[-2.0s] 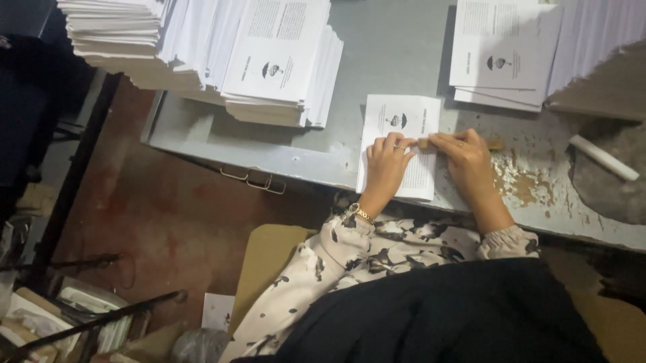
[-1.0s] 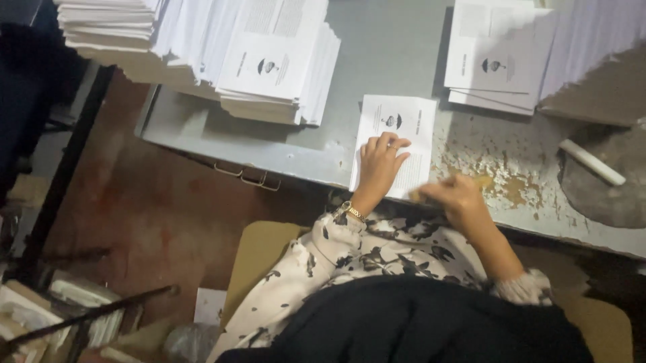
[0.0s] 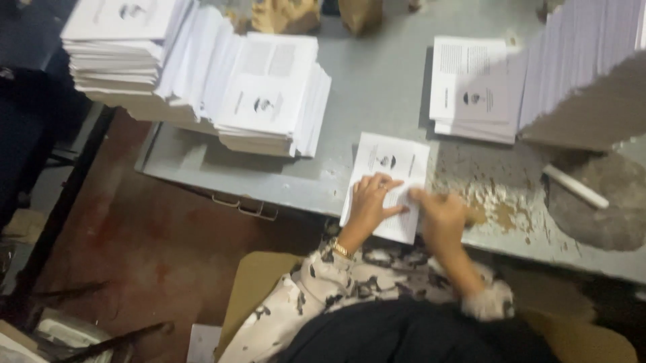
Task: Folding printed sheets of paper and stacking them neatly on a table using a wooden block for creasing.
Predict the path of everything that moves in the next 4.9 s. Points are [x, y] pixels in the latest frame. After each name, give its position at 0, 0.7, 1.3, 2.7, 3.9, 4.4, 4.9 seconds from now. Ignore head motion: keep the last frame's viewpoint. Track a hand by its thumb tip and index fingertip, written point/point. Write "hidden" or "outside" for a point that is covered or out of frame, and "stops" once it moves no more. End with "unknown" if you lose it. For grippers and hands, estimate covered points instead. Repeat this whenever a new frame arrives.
wooden creasing block: [454, 209] [456, 195] [464, 169] [507, 206] stops
folded printed sheet: [386, 187] [386, 186] [385, 186] [383, 190] [481, 96] hidden hidden
small bundle of folded printed sheets: [473, 87] [473, 87] [473, 87] [473, 87] [493, 86] [498, 80] [430, 136]
left hand: [403, 211]/[402, 184] [405, 209]/[401, 183] [407, 210]/[402, 183] [383, 227]/[375, 222] [463, 83]/[445, 100] [467, 89]/[457, 90] [399, 147]/[383, 142]
right hand: [427, 196]/[416, 195] [432, 183]/[423, 180] [430, 157]/[427, 154] [418, 247]/[403, 250] [480, 199]/[462, 187] [513, 213]/[496, 197] [482, 192]/[516, 156]

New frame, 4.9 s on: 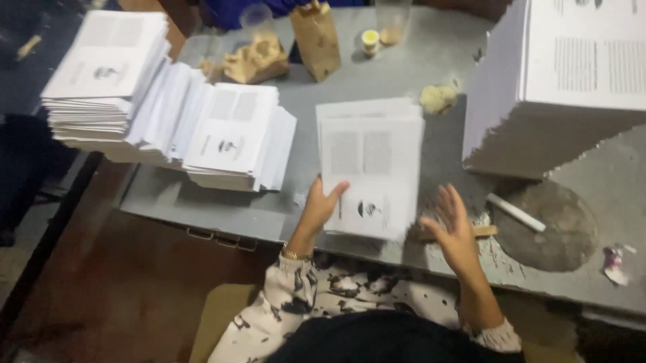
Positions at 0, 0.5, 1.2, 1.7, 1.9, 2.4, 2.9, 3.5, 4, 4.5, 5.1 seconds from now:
small bundle of folded printed sheets: [370, 171] [352, 219] [358, 222] [362, 219] [364, 236] [367, 292] [521, 139] [542, 105] [424, 293] [570, 96] [581, 42]
left hand: [351, 181]/[339, 175] [339, 220]/[316, 196] [334, 223]/[322, 208] [328, 229]/[318, 205] [330, 239]/[329, 221] [346, 268]/[357, 253] [349, 205]/[356, 204] [328, 200]/[349, 200] [356, 283]/[370, 272] [469, 137]/[482, 125] [557, 48]/[548, 59]
right hand: [422, 221]/[452, 186] [372, 233]/[389, 202] [380, 231]/[384, 221] [379, 236]/[384, 226] [394, 250]/[402, 225] [397, 282]/[387, 267] [529, 220]/[575, 160] [578, 163]/[592, 116] [454, 270]/[431, 255] [582, 248]/[545, 247] [566, 251]/[533, 233]

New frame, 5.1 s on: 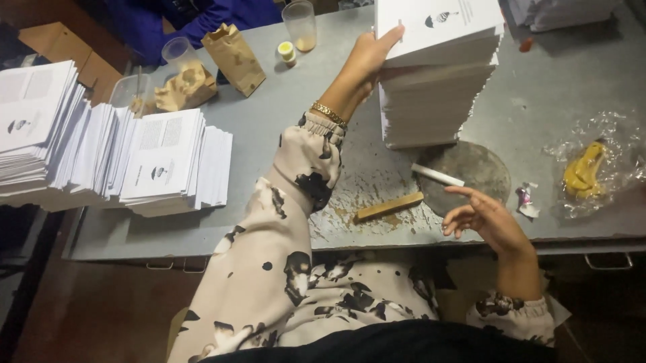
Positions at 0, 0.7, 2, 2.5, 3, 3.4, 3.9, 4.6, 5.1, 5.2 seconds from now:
wooden creasing block: [390, 207] [390, 207] [385, 208] [400, 192] [397, 195] [397, 196] [363, 221] stops
small bundle of folded printed sheets: [439, 20] [440, 11] [409, 24] stops
folded printed sheet: [163, 153] [163, 153] [163, 153] [162, 153] [169, 156] [158, 154] [289, 247] [274, 253] [292, 239] [293, 223]
left hand: [404, 28]/[407, 38] [412, 25]/[381, 53] [232, 211]/[221, 201] [166, 179]/[117, 183] [176, 180]/[127, 183] [145, 185]/[91, 178] [212, 234]/[201, 256] [213, 275]/[222, 290] [242, 237]/[244, 236] [246, 233]/[246, 236]
right hand: [470, 200]/[446, 191] [462, 201]/[444, 189] [399, 211]/[393, 200] [419, 203]/[418, 190] [420, 202]/[419, 192] [422, 203]/[420, 194] [382, 232]/[373, 202] [354, 282]/[346, 275] [348, 250]/[352, 243] [351, 234]/[359, 241]

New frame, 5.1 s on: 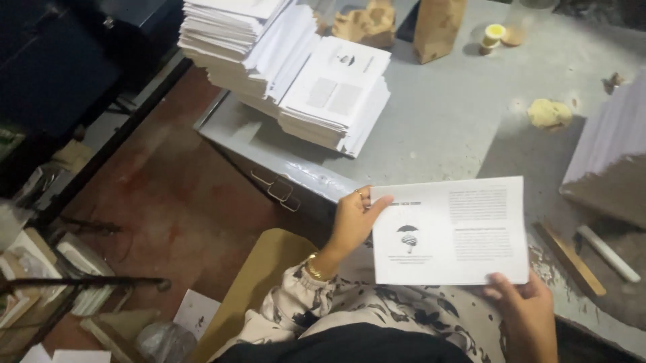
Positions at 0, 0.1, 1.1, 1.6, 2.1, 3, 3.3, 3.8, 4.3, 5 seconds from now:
folded printed sheet: [449, 231] [461, 217] [478, 209] [478, 211] [477, 215] [473, 177] stops
folded printed sheet: [336, 81] [336, 81] [338, 77] [335, 77] [356, 59] [499, 221] [498, 223] [488, 234] [500, 245] [502, 253]
left hand: [391, 200]/[389, 199] [394, 198]/[390, 200] [326, 94]/[298, 85] [366, 107]/[338, 90] [332, 91]/[330, 107] [411, 224]/[424, 218] [414, 229]/[422, 210] [425, 232]/[425, 244] [430, 232]/[436, 238] [431, 315]/[447, 213]
right hand: [497, 273]/[497, 267] [511, 260]/[515, 271] [457, 242]/[460, 229] [456, 243]/[460, 230] [457, 244]/[460, 232] [503, 275]/[521, 265] [498, 272]/[508, 261] [508, 271]/[542, 254] [502, 280]/[530, 260] [511, 279]/[526, 253]

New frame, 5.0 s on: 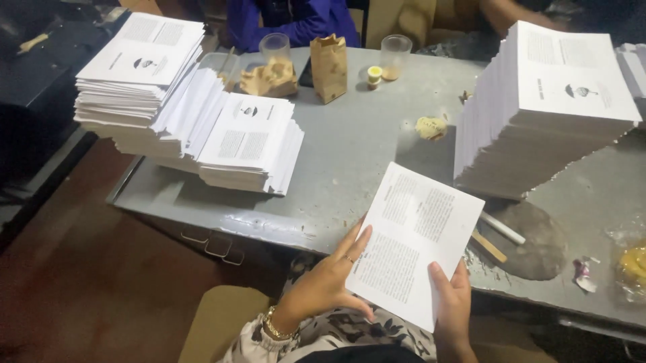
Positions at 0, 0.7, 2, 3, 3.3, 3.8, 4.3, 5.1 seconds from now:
folded printed sheet: [374, 186] [374, 186] [393, 214] [401, 183] [404, 176] [420, 147] stops
folded printed sheet: [415, 244] [348, 212] [280, 199] [262, 201] [260, 204] [302, 217] [289, 189] [372, 231]
left hand: [375, 319]/[367, 223] [318, 226]/[321, 238] [259, 213]/[246, 206] [252, 218]/[232, 208] [255, 224]/[235, 213] [289, 229]/[270, 218] [276, 220]/[251, 214] [366, 264]/[369, 257]
right hand: [431, 266]/[438, 241] [481, 284]/[439, 239] [373, 255]/[387, 242] [370, 211]/[391, 199] [371, 201]/[389, 192] [414, 178]/[410, 167] [471, 235]/[455, 227] [378, 259]/[371, 243]

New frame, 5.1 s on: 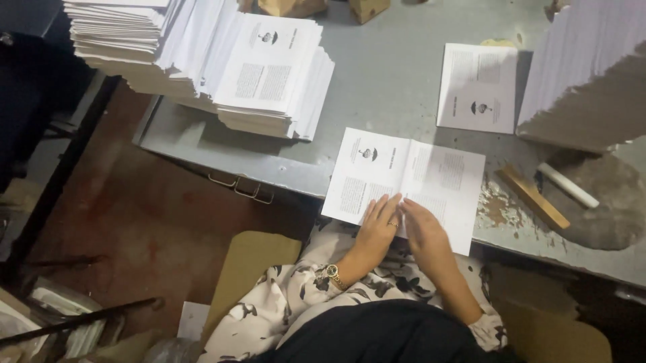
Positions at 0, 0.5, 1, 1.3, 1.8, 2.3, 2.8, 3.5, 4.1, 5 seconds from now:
folded printed sheet: [404, 190] [402, 189] [402, 191] [401, 188] [402, 190] [401, 213] [451, 182] [450, 184] [409, 182] [401, 206]
left hand: [393, 223]/[397, 216] [392, 224]/[396, 214] [390, 223]/[396, 211] [388, 222]/[395, 210] [384, 225]/[397, 200] [365, 217]/[374, 213] [369, 149]/[367, 146] [432, 203]/[447, 181] [408, 203]/[402, 180] [362, 217]/[361, 209]
right hand: [408, 222]/[401, 205] [404, 217]/[395, 195] [402, 189]/[401, 164] [418, 163]/[408, 141] [405, 256]/[386, 237] [467, 255]/[523, 209] [476, 213]/[496, 201] [454, 208]/[480, 211] [423, 214]/[421, 197] [427, 234]/[415, 219]

